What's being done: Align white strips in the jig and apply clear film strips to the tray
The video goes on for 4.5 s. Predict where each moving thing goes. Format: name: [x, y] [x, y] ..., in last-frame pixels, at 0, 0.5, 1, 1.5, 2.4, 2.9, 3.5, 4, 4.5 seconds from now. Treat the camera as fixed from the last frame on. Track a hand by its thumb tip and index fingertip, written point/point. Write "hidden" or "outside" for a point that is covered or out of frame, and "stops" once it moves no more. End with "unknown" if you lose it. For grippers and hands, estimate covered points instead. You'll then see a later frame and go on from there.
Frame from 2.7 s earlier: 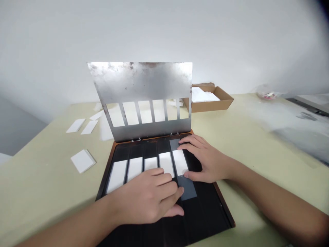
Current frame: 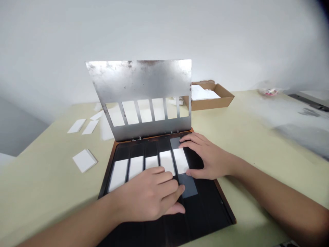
right hand: [188, 175]/[180, 149] [187, 166]/[179, 147] [188, 175]/[178, 153] [188, 174]/[178, 153] [187, 174]/[179, 157] stops

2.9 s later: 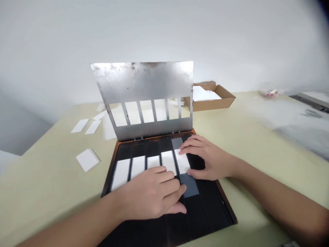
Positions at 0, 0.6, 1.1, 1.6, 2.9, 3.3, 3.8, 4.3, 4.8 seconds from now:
narrow clear film strip: [184, 167] [185, 167] [184, 167] [184, 167] [184, 167] [184, 167] [184, 166] [181, 157] [180, 156]
left hand: [186, 210]/[185, 188] [185, 210]/[185, 188] [185, 210]/[185, 188] [186, 210]/[186, 188] [185, 211]/[185, 188] [185, 211]/[185, 188] [186, 208]/[185, 185] [179, 189]/[184, 170] [188, 213]/[193, 187]
right hand: [188, 174]/[180, 157] [189, 174]/[179, 157] [190, 173]/[180, 157] [189, 174]/[180, 158] [188, 174]/[180, 158] [188, 173]/[180, 158] [189, 165]/[181, 161] [187, 179]/[180, 159] [187, 166]/[179, 157]

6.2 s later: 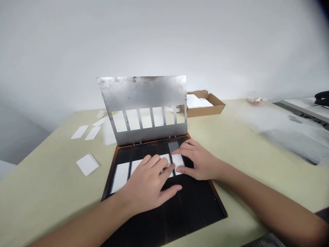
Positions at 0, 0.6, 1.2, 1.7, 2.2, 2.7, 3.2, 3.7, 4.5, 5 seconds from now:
white rectangular strip: [120, 177] [120, 177] [120, 177] [120, 177] [120, 177] [120, 177] [120, 177] [120, 177] outside hidden
white rectangular strip: [166, 160] [166, 160] [166, 160] [166, 160] [166, 160] [166, 160] [166, 160] [166, 160] [166, 160] [162, 169]
white rectangular strip: [178, 164] [178, 164] [178, 164] [178, 163] [178, 163] [178, 163] [178, 162] [178, 163] [199, 246] hidden
left hand: [178, 185]/[176, 169] [183, 196]/[186, 175] [184, 200]/[183, 172] [185, 202]/[183, 173] [184, 202]/[183, 171] [184, 200]/[183, 170] [183, 195]/[184, 171] [181, 192]/[184, 174] outside [142, 185]/[143, 160]
right hand: [178, 171]/[172, 156] [180, 161]/[173, 156] [179, 156]/[171, 152] [177, 156]/[176, 151] [181, 159]/[177, 161] [181, 161]/[177, 162] [182, 163]/[183, 170] [182, 156]/[183, 167] outside/[185, 227] [160, 175]/[154, 157]

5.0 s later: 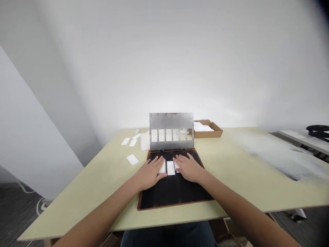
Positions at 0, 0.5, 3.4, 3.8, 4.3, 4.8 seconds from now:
white rectangular strip: [162, 167] [162, 211] hidden hidden hidden hidden
white rectangular strip: [177, 165] [193, 224] hidden hidden hidden hidden
left hand: [166, 172]/[167, 159] [168, 222]/[170, 197] unknown
right hand: [177, 167]/[173, 157] [197, 218]/[184, 206] unknown

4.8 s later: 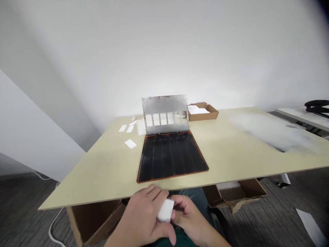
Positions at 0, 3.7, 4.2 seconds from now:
stack of white strips: [166, 210] [217, 122] [216, 123]
right hand: [173, 218]/[166, 213] [223, 126]/[225, 124] [221, 125]/[224, 129]

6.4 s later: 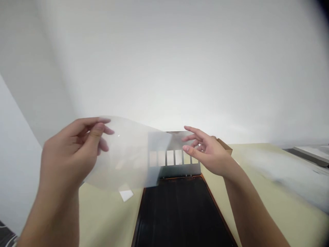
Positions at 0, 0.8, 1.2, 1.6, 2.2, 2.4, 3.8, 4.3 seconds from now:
large clear film sheet: [135, 152] [143, 162] [154, 200] [169, 216] [170, 212] [161, 205] [166, 205] [168, 198]
left hand: [102, 125]/[106, 120] [117, 130]/[111, 123] [103, 145]/[136, 144] [162, 190]/[162, 146] [167, 172]/[172, 172] [167, 172]/[172, 174] [169, 174]/[180, 169] [167, 176]/[182, 176]
right hand: [184, 148]/[184, 130] [185, 144]/[186, 147] [180, 161]/[181, 161] [175, 157]/[181, 165] [174, 167]/[174, 170] [174, 169]/[175, 173] [174, 175]/[176, 176] [177, 170]/[179, 175]

